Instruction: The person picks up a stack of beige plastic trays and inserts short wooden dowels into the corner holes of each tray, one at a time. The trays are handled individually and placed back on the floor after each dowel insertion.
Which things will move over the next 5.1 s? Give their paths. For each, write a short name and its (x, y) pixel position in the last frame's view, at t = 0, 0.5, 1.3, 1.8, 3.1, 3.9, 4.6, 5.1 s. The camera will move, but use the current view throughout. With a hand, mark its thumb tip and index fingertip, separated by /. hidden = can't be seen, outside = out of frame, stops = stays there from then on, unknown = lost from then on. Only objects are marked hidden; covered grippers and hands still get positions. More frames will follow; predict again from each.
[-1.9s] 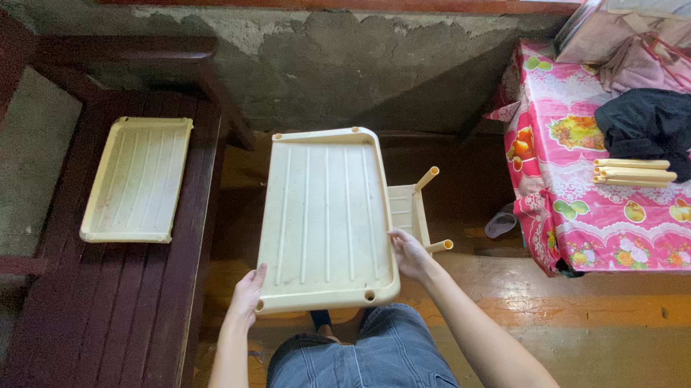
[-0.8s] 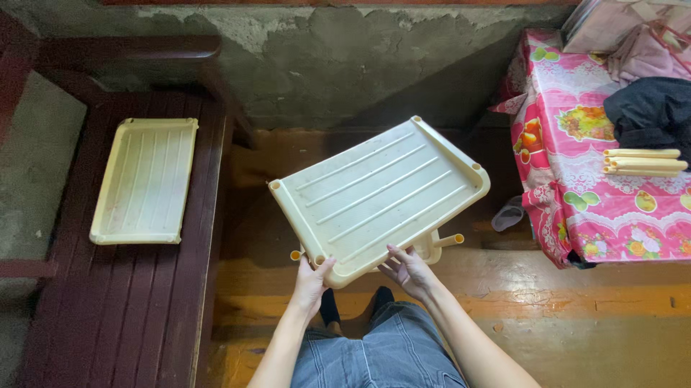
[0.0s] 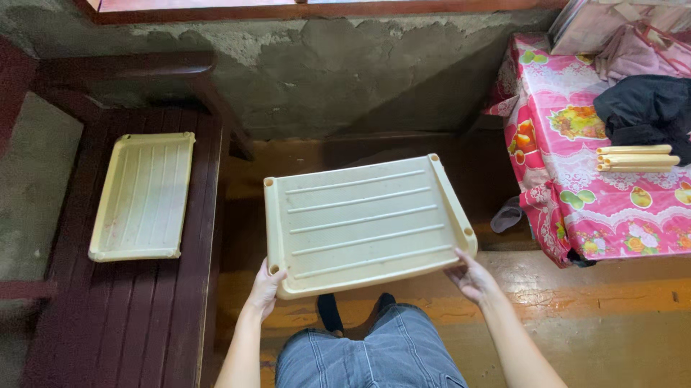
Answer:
beige plastic tray: (367, 226) (366, 221) (368, 217) (369, 213) (375, 211) (374, 202) (374, 203) (385, 201)
left hand: (289, 271)/(282, 252) (284, 259)/(273, 245) (294, 255)/(278, 243) (293, 256)/(277, 248) (390, 259)/(384, 248) (399, 263)/(398, 250) (434, 259)/(423, 246) (460, 251)/(463, 240)
right hand: (456, 250)/(450, 254) (448, 257)/(445, 256) (450, 242)/(447, 243) (451, 242)/(459, 234) (463, 243)/(463, 231) (468, 238)/(463, 230) (471, 244)/(463, 237) (477, 225)/(468, 227)

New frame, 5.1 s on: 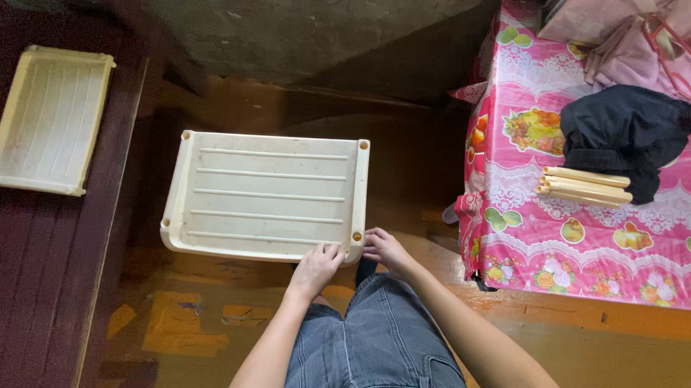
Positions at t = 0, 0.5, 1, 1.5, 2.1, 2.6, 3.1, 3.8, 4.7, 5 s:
beige plastic tray: (268, 197) (277, 197) (272, 187) (273, 201) (276, 201) (269, 199) (254, 199) (256, 198) stops
left hand: (333, 265)/(340, 253) (281, 247)/(257, 237) (222, 225)/(217, 225) (238, 253)/(237, 248) (241, 252)/(239, 247) (245, 251)/(213, 246) (325, 263)/(325, 257) (327, 263)/(331, 256) (329, 266)/(331, 261) (326, 268)/(331, 263)
right hand: (368, 236)/(362, 236) (358, 227)/(355, 224) (345, 214)/(340, 215) (345, 237)/(342, 232) (347, 241)/(346, 237) (347, 241)/(349, 239) (359, 247)/(347, 234) (363, 244)/(353, 239) (348, 242)/(354, 238) (348, 244)/(357, 238)

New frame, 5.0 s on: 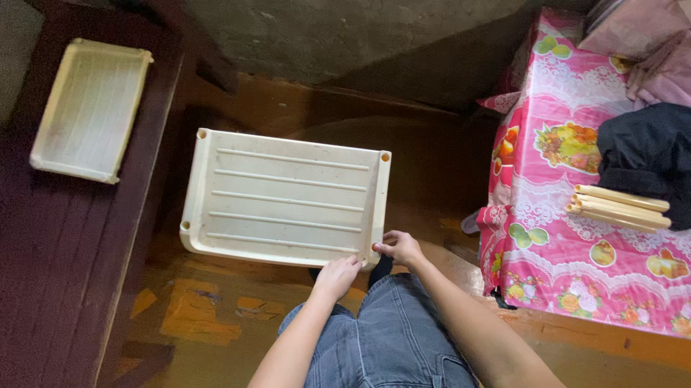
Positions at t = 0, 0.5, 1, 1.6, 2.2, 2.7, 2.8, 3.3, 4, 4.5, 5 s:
left hand: (353, 271)/(358, 266) (346, 276)/(348, 260) (281, 291)/(288, 281) (165, 300)/(173, 294) (181, 236)/(185, 232) (204, 233)/(217, 227) (202, 236)/(217, 231) (193, 229)/(199, 228) (198, 230)/(202, 227) (191, 236)/(204, 224) (191, 226)/(195, 225)
right hand: (376, 248)/(384, 242) (379, 241)/(392, 224) (315, 270)/(309, 265) (189, 281)/(187, 275) (200, 229)/(200, 225) (204, 239)/(212, 229) (200, 238)/(209, 232) (186, 231)/(198, 233) (191, 232)/(201, 235) (173, 255)/(186, 236) (196, 249)/(201, 245)

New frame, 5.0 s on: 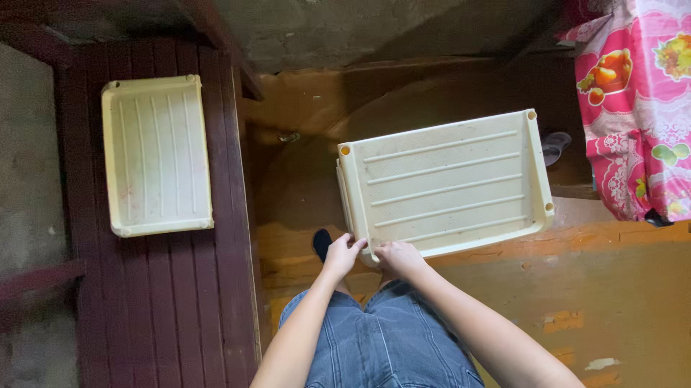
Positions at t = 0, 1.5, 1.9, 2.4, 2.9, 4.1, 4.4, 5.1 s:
beige plastic tray: (445, 185) (446, 187) (434, 186) (424, 191) (412, 194) (397, 197) (398, 199) (415, 184)
left hand: (364, 242)/(358, 240) (419, 248)/(405, 241) (423, 245)/(419, 249) (410, 252)/(400, 246) (434, 269)/(421, 262) (453, 272)/(454, 272) (457, 273)/(452, 269) (416, 282)/(405, 278)
right hand: (380, 263)/(383, 258) (546, 202)/(560, 181) (540, 199)/(539, 197) (512, 234)/(511, 237) (490, 257)/(492, 258) (522, 177)/(497, 167) (514, 184)/(494, 175) (513, 239)/(502, 229)

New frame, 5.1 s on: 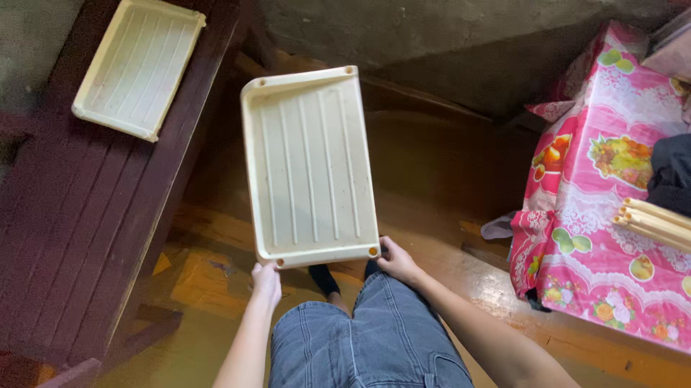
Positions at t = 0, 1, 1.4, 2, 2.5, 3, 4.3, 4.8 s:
beige plastic tray: (310, 169) (315, 163) (314, 163) (314, 162) (310, 166) (313, 168) (324, 166) (320, 170)
left hand: (277, 259)/(272, 253) (328, 274)/(346, 244) (332, 273)/(344, 246) (328, 280)/(344, 247) (299, 268)/(296, 251) (268, 247)/(252, 243) (275, 255)/(272, 249) (280, 251)/(289, 260)
right hand: (377, 258)/(373, 245) (368, 253)/(371, 248) (368, 253)/(373, 248) (367, 254)/(374, 246) (362, 255)/(371, 222) (314, 255)/(318, 249) (294, 261)/(311, 256) (362, 215)/(374, 206)

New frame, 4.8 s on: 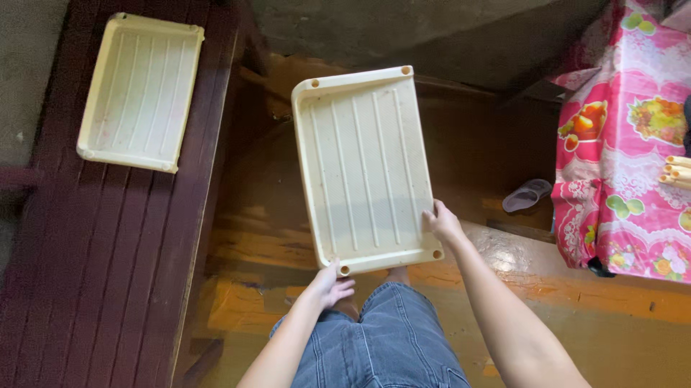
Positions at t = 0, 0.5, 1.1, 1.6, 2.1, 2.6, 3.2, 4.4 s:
beige plastic tray: (367, 170) (364, 170) (390, 179) (386, 181) (381, 185) (382, 187) (391, 187) (394, 180)
left hand: (337, 259)/(343, 266) (312, 233)/(315, 239) (334, 238)/(317, 230) (347, 263)/(335, 261) (295, 230)/(280, 217) (313, 231)/(297, 206) (478, 244)/(489, 230) (472, 249)/(491, 227)
right hand: (424, 211)/(432, 200) (407, 231)/(412, 233) (403, 239)/(401, 242) (430, 213)/(427, 217) (399, 245)/(397, 246) (469, 237)/(457, 238) (492, 236)/(484, 234) (493, 233)/(487, 230)

